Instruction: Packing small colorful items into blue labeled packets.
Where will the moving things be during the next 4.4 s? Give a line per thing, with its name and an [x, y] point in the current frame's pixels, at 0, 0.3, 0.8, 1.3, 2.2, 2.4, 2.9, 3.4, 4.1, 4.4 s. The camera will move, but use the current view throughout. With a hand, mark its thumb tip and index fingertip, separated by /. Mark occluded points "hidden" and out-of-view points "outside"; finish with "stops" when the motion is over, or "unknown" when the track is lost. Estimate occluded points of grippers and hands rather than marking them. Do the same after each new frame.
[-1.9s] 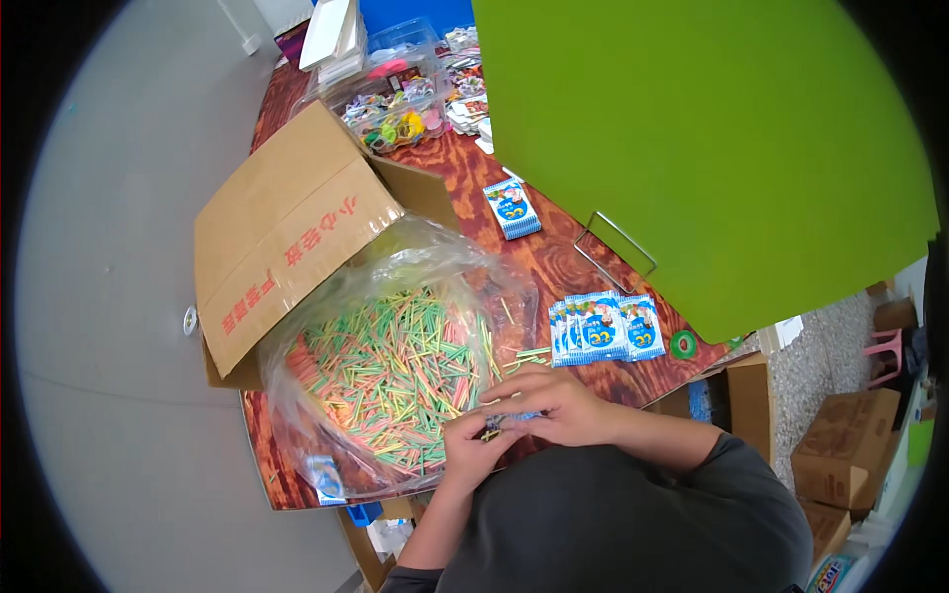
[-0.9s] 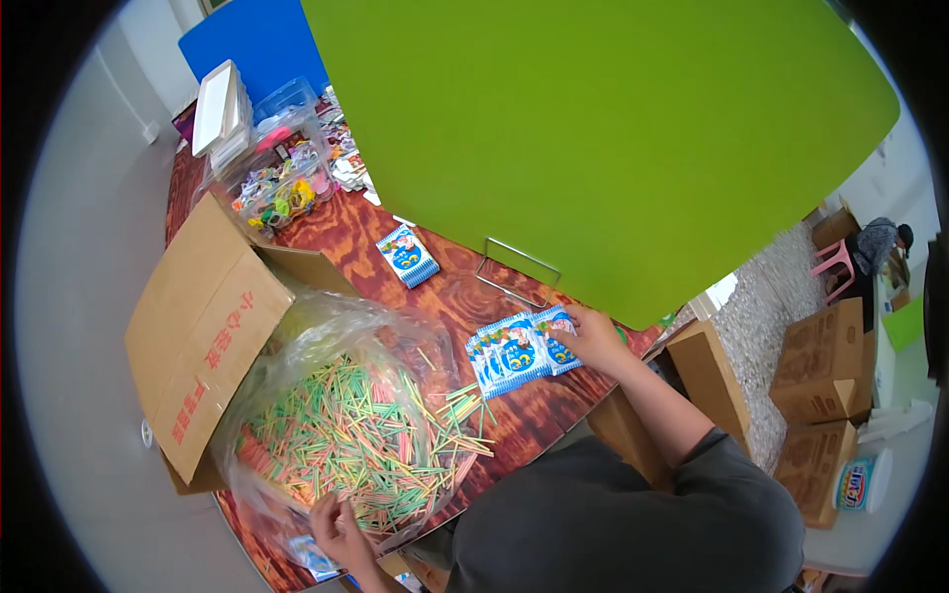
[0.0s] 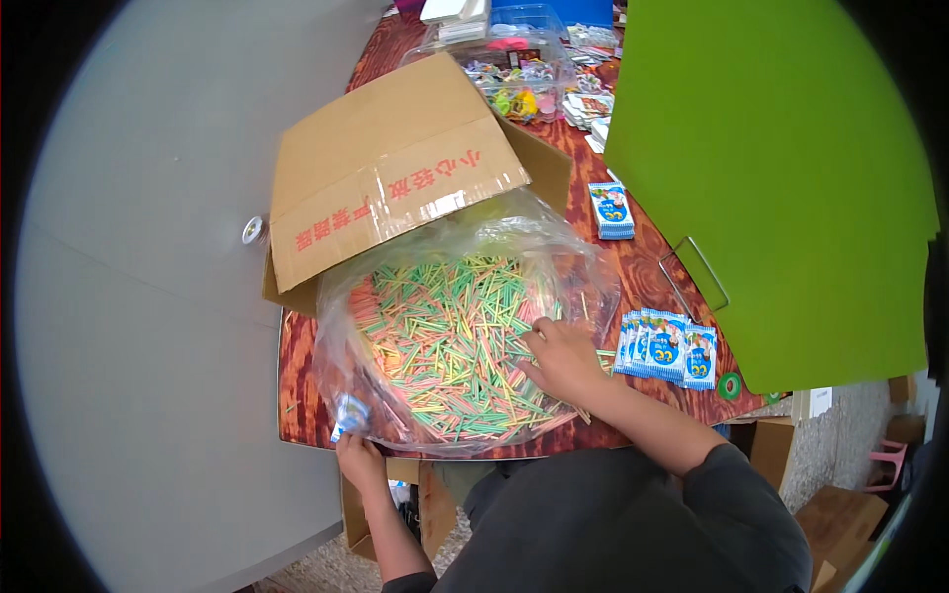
blue labeled packet: [350, 417] [353, 417] [367, 410] [491, 395] [508, 425] [512, 424] [526, 422] [510, 422] [432, 429] [438, 429]
left hand: [364, 441]/[359, 432] [362, 442]/[358, 440] [376, 415]/[370, 403] [498, 403]/[494, 397] [515, 429]/[505, 411] [513, 428]/[509, 409] [518, 428]/[520, 414] [496, 432]/[496, 405] [433, 437]/[415, 415] [436, 437]/[423, 412]
right hand: [524, 369]/[530, 345] [514, 355]/[515, 329] [502, 365]/[494, 340] [521, 402]/[521, 386] [529, 460]/[520, 440] [531, 458]/[522, 439] [528, 467]/[528, 444] [531, 459]/[529, 437] [462, 387]/[483, 348] [489, 370]/[506, 341]

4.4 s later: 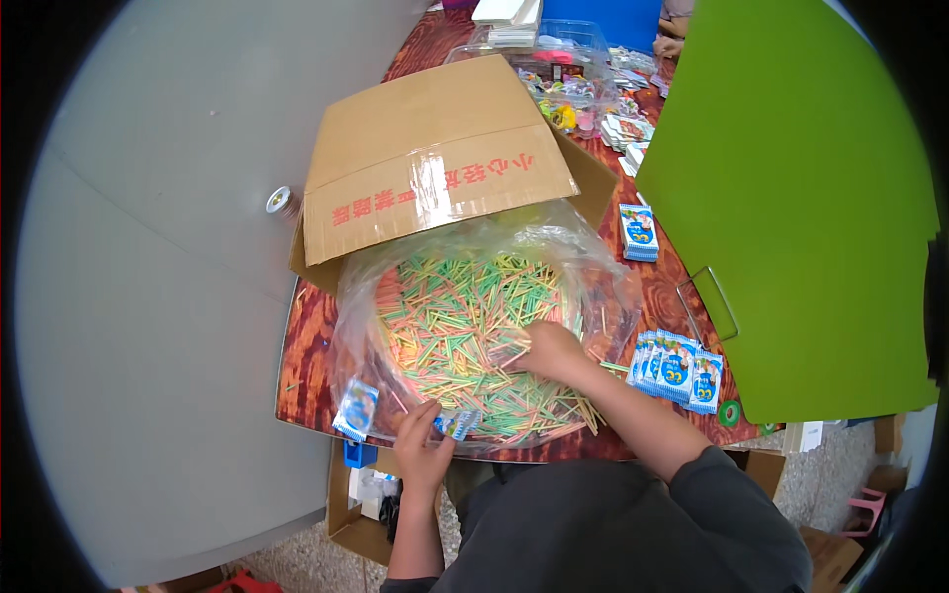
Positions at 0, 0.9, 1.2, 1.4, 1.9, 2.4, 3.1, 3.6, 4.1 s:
blue labeled packet: [457, 423] [507, 413] [498, 407] [500, 409] [491, 404] [560, 466] [487, 407] [496, 397] [491, 426]
bunch of colorful sticks: hidden [550, 342] [560, 346] [566, 363] [552, 376] [549, 384] [555, 393] [559, 399] [565, 397]
left hand: [445, 431]/[436, 404] [520, 423]/[511, 393] [523, 427]/[524, 398] [516, 429]/[524, 400] [508, 421]/[512, 394] [550, 446]/[546, 423] [521, 425]/[513, 400] [514, 419]/[517, 392] [522, 434]/[510, 404]
right hand: [506, 372]/[524, 345] [524, 322]/[537, 348] [529, 337]/[536, 360] [526, 365]/[538, 383] [518, 374]/[523, 385] [526, 380]/[538, 378] [522, 386]/[537, 387] [520, 391]/[543, 396] [528, 385]/[550, 392]

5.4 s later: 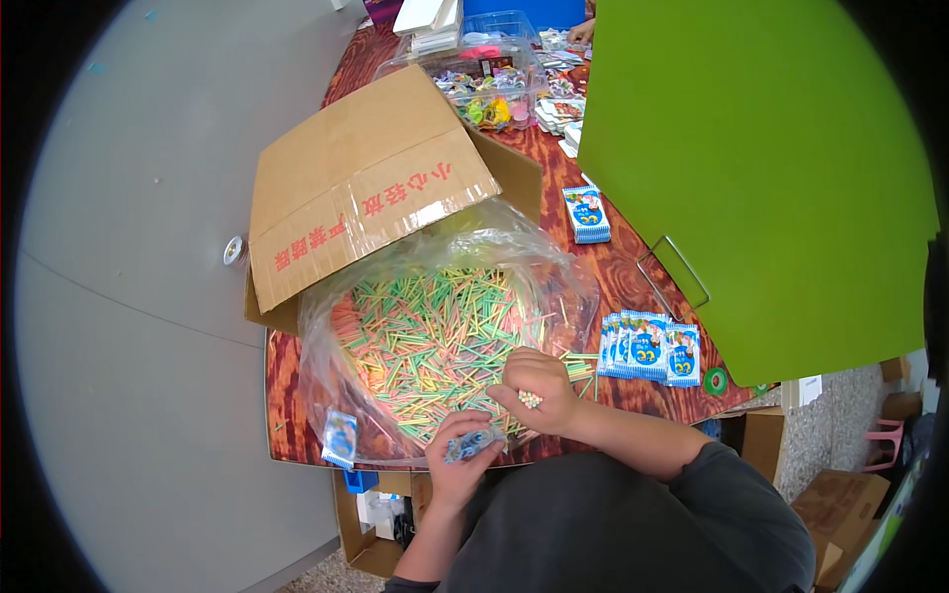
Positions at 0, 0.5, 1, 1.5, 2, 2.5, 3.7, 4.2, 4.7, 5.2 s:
blue labeled packet: hidden [491, 422] [499, 421] [493, 423] [484, 424] [523, 433] [669, 349] [678, 350] stops
blue labeled packet: [340, 437] [340, 437] [340, 437] [340, 437] [340, 437] [340, 437] [340, 437] [342, 434] [334, 429] [296, 450]
bunch of colorful sticks: [529, 397] [527, 377] [515, 387] hidden hidden hidden hidden hidden hidden hidden
right hand: [488, 392]/[513, 393] [497, 364]/[467, 383] [482, 384]/[464, 396] [479, 375]/[450, 349] [500, 427]/[486, 405] [518, 441]/[500, 424] [676, 335]/[687, 316] [577, 431]/[576, 415] [586, 422]/[590, 413] [559, 404]/[576, 353]

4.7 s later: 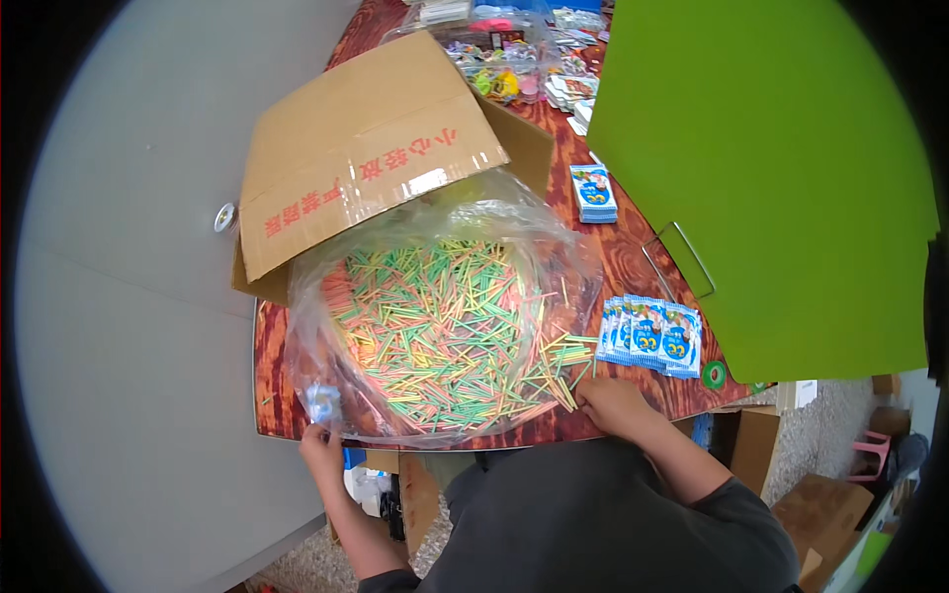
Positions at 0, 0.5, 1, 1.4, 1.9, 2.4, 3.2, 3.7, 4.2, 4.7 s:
blue labeled packet: [323, 405] [284, 426] [464, 404] [463, 406] [461, 409] [484, 414] [504, 429] [493, 422] [485, 418] [468, 422]
left hand: [332, 427]/[328, 425] [284, 426]/[269, 417] [462, 403]/[458, 396] [476, 407]/[457, 414] [469, 408]/[456, 412] [499, 414]/[477, 392] [503, 429]/[504, 412] [479, 428]/[482, 404] [477, 432]/[464, 403] [468, 429]/[453, 404]
right hand: [582, 409]/[587, 400] [555, 389]/[576, 337] [562, 383]/[571, 367] [555, 366]/[567, 356] [494, 424]/[480, 402] [510, 422]/[497, 415] [510, 464]/[512, 443] [512, 453]/[517, 436] [517, 439]/[512, 424] [502, 283]/[488, 273]

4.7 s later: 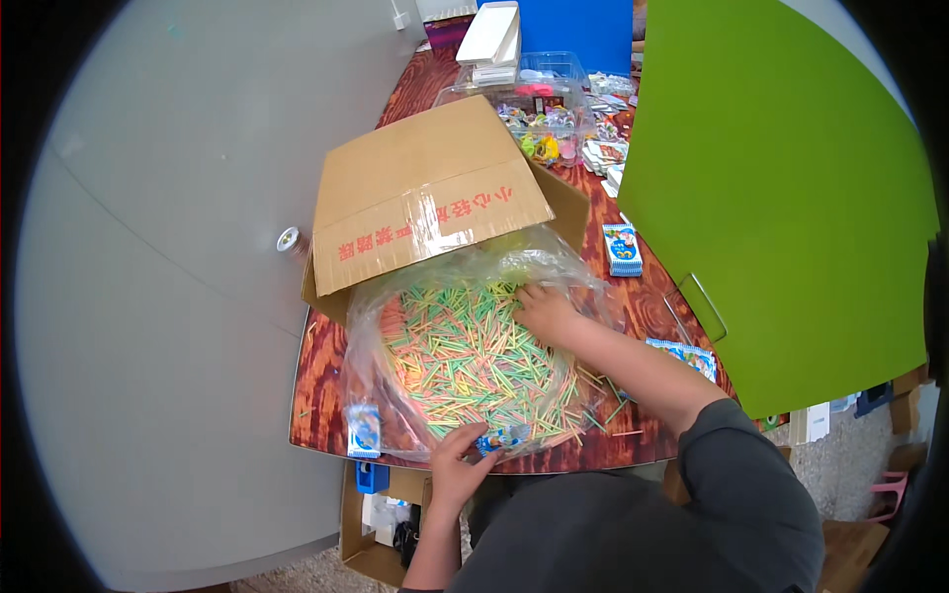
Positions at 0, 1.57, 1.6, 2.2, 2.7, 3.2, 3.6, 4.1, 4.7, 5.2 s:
blue labeled packet: [498, 440] [491, 403] [493, 402] [483, 415] [473, 411] [468, 413] [478, 405] [468, 376] [277, 351] [472, 391]
bunch of colorful sticks: hidden [536, 383] [538, 384] [530, 401] [528, 409] [533, 388] [535, 372] [527, 396] [548, 400] [546, 398]
left hand: [496, 450]/[484, 426] [499, 427]/[509, 396] [501, 424]/[509, 396] [492, 436]/[502, 411] [480, 436]/[491, 415] [481, 426]/[482, 407] [499, 426]/[496, 396] [495, 404]/[490, 383] [295, 372]/[289, 359] [477, 419]/[492, 407]
right hand: [535, 324]/[523, 314] [502, 380]/[504, 384] [504, 379]/[505, 383] [498, 396]/[502, 394] [499, 397]/[506, 395] [539, 376]/[541, 367] [503, 377]/[512, 379] [502, 407]/[511, 403] [518, 409]/[528, 417] [509, 388]/[509, 393]

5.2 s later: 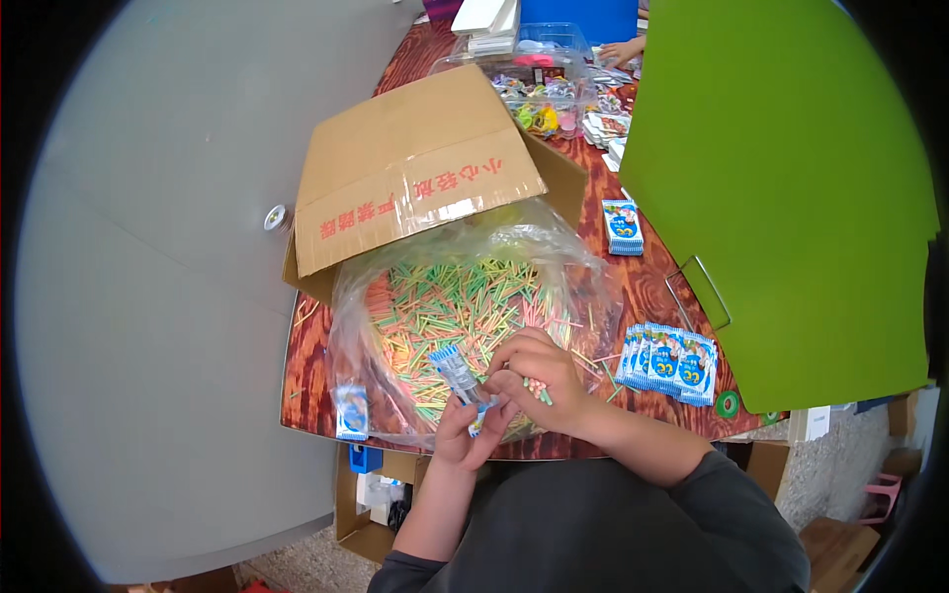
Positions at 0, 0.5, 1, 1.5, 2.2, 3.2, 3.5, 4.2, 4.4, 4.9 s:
blue labeled packet: [460, 380] [520, 461] [532, 468] [450, 437] [451, 464] [492, 455] [523, 440] [525, 407] [529, 408] [519, 422]
bunch of colorful sticks: [537, 390] [546, 383] [542, 383] [561, 367] [585, 380] [607, 413] [602, 422] [565, 374] [564, 368] [550, 414]
left hand: [465, 410]/[481, 397] [526, 452]/[508, 421] [534, 461]/[527, 442] [479, 441]/[457, 415] [470, 464]/[454, 446] [503, 467]/[489, 449] [529, 451]/[516, 426] [527, 415]/[519, 387] [532, 417]/[524, 388] [535, 429]/[526, 400]
right hand: [497, 379]/[497, 384] [511, 368]/[519, 370] [506, 372]/[517, 372] [526, 347]/[539, 350] [545, 357]/[560, 356] [568, 406]/[567, 441] [566, 411]/[583, 455] [539, 356]/[537, 404] [539, 354]/[536, 402] [513, 417]/[497, 398]

